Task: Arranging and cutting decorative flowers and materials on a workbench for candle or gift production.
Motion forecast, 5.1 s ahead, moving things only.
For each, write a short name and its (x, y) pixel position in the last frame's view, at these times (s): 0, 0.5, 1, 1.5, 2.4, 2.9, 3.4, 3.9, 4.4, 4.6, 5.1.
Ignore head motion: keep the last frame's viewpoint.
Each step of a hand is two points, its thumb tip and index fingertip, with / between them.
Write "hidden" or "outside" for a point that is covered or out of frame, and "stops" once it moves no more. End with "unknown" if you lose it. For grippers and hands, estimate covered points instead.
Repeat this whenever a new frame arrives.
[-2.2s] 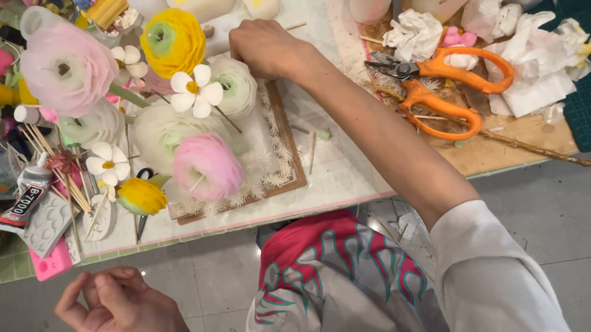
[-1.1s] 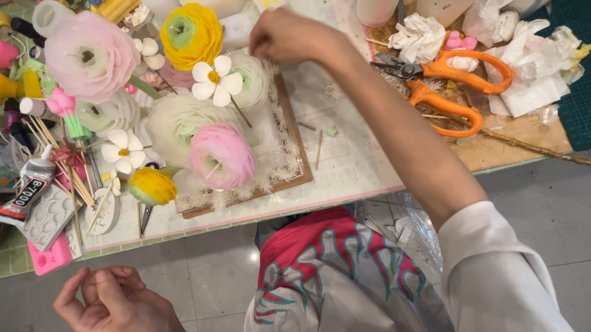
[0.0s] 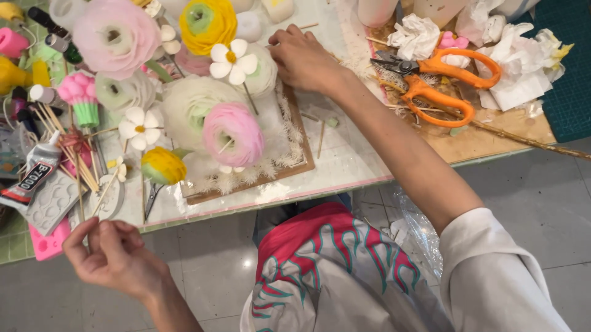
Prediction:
small white dried sprig: (356, 68) (356, 68) (346, 76) (321, 95) (306, 106) (301, 109) (295, 111) (294, 121) (300, 117) (295, 120) (292, 120)
left hand: (103, 223)/(95, 226) (124, 205)/(113, 203) (133, 200)/(123, 198) (139, 191)/(131, 190) (143, 192)/(140, 191) (146, 191)/(143, 189) (143, 191)/(141, 189) (140, 197)/(138, 196) (143, 201)/(142, 200) stops
right hand: (276, 65)/(269, 61) (354, 43)/(347, 37) (342, 79)/(342, 75) (303, 97)/(302, 94) (294, 113)/(293, 107) (295, 120)/(292, 113) (298, 117)/(294, 99) (300, 118)/(278, 95) (302, 115)/(286, 87) (291, 119)/(273, 88) (295, 116)/(282, 77)

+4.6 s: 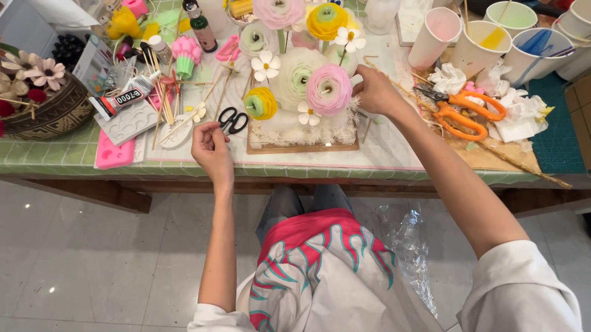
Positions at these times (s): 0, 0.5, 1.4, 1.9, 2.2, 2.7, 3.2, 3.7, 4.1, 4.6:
right hand: (351, 101)/(345, 77) (354, 102)/(353, 72) (352, 110)/(352, 106) (361, 112)/(361, 93) (353, 118)/(353, 116) (360, 109)/(359, 83) (386, 88)/(377, 70) (399, 81)/(384, 69) (391, 82)/(382, 68) (364, 119)/(357, 110)

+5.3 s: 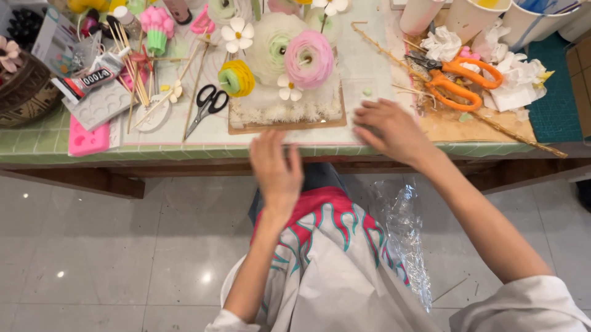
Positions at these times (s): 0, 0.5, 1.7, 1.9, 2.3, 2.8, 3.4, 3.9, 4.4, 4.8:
orange-handled shears: (450, 77) (450, 77) (448, 77) (446, 73) (510, 88) (508, 125) (492, 132) (476, 141) (479, 176) (480, 206)
long dried branch: (452, 101) (452, 101) (452, 101) (452, 101) (458, 100) (480, 102) (460, 111) (429, 108) hidden hidden
fluffy white dried sprig: hidden hidden hidden hidden hidden (430, 74) (431, 79) (421, 71) (403, 79) (392, 90)
left hand: (293, 144)/(281, 133) (333, 140)/(321, 127) (416, 107)/(419, 90) (392, 90)/(395, 80) (402, 53)/(414, 44) (442, 56)/(444, 52) (440, 64)/(438, 58) (429, 67)/(426, 64) (408, 63)/(401, 56) (400, 74)/(399, 70)
right hand: (359, 135)/(353, 114) (361, 96)/(356, 75) (453, 85)/(461, 59) (458, 83)/(463, 45) (495, 103)/(513, 69) (484, 135)/(508, 107) (472, 139)/(494, 113) (480, 152)/(486, 121) unknown

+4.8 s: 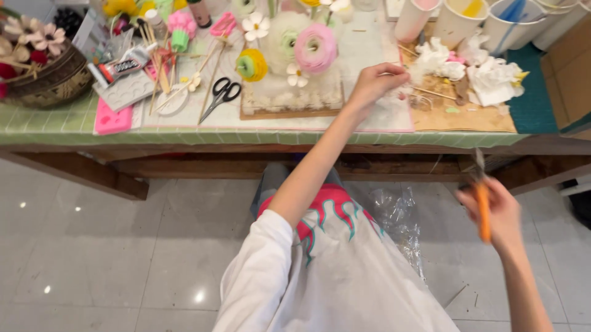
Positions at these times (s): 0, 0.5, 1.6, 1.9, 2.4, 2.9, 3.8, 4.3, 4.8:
orange-handled shears: (482, 196) (411, 135) (413, 124) (410, 123) (404, 123) (402, 115) (402, 110) stops
fluffy white dried sprig: (400, 92) (397, 85) (387, 88) (378, 83) (372, 87) (304, 102) (277, 83) stops
left hand: (407, 78)/(407, 75) (386, 76)/(386, 64) (375, 88)/(375, 87) (385, 88)/(378, 80) (378, 89)/(377, 88) (309, 103)/(304, 98) (279, 84)/(276, 78) (284, 88)/(283, 78) (283, 86)/(281, 81)
right hand: (461, 199)/(470, 187) (403, 120)/(392, 133) (413, 104)/(393, 124) (409, 103)/(392, 123) (409, 100)/(385, 125) (405, 93)/(385, 114) (399, 94)/(386, 107) stops

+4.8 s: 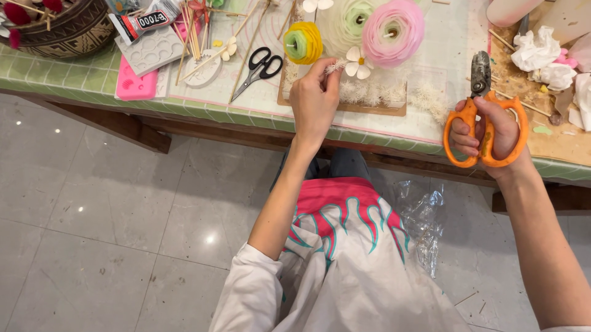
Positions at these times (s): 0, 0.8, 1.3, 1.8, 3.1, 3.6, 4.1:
orange-handled shears: (484, 117) (483, 117) (485, 120) (483, 123) (500, 86) hidden hidden
left hand: (338, 71)/(336, 63) (338, 66)/(336, 57) (343, 74)/(337, 61) (343, 74)/(339, 67) (198, 66)/(205, 77) (16, 25)/(17, 21) outside
right hand: (480, 100)/(462, 111) (479, 100)/(462, 109) (482, 102)/(463, 112) (478, 105)/(459, 116) (556, 56)/(506, 59) unknown

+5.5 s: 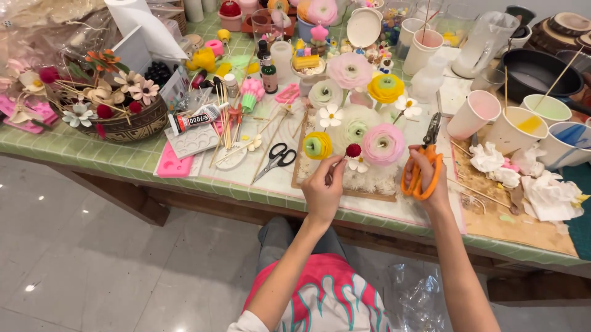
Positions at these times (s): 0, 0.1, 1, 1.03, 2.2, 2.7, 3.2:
red ball flower on a stem: (353, 150) (352, 151) (310, 119) stops
left hand: (344, 162)/(340, 158) (341, 164)/(338, 160) (297, 132)/(296, 129) (298, 132)/(296, 129) (305, 126)/(306, 122) stops

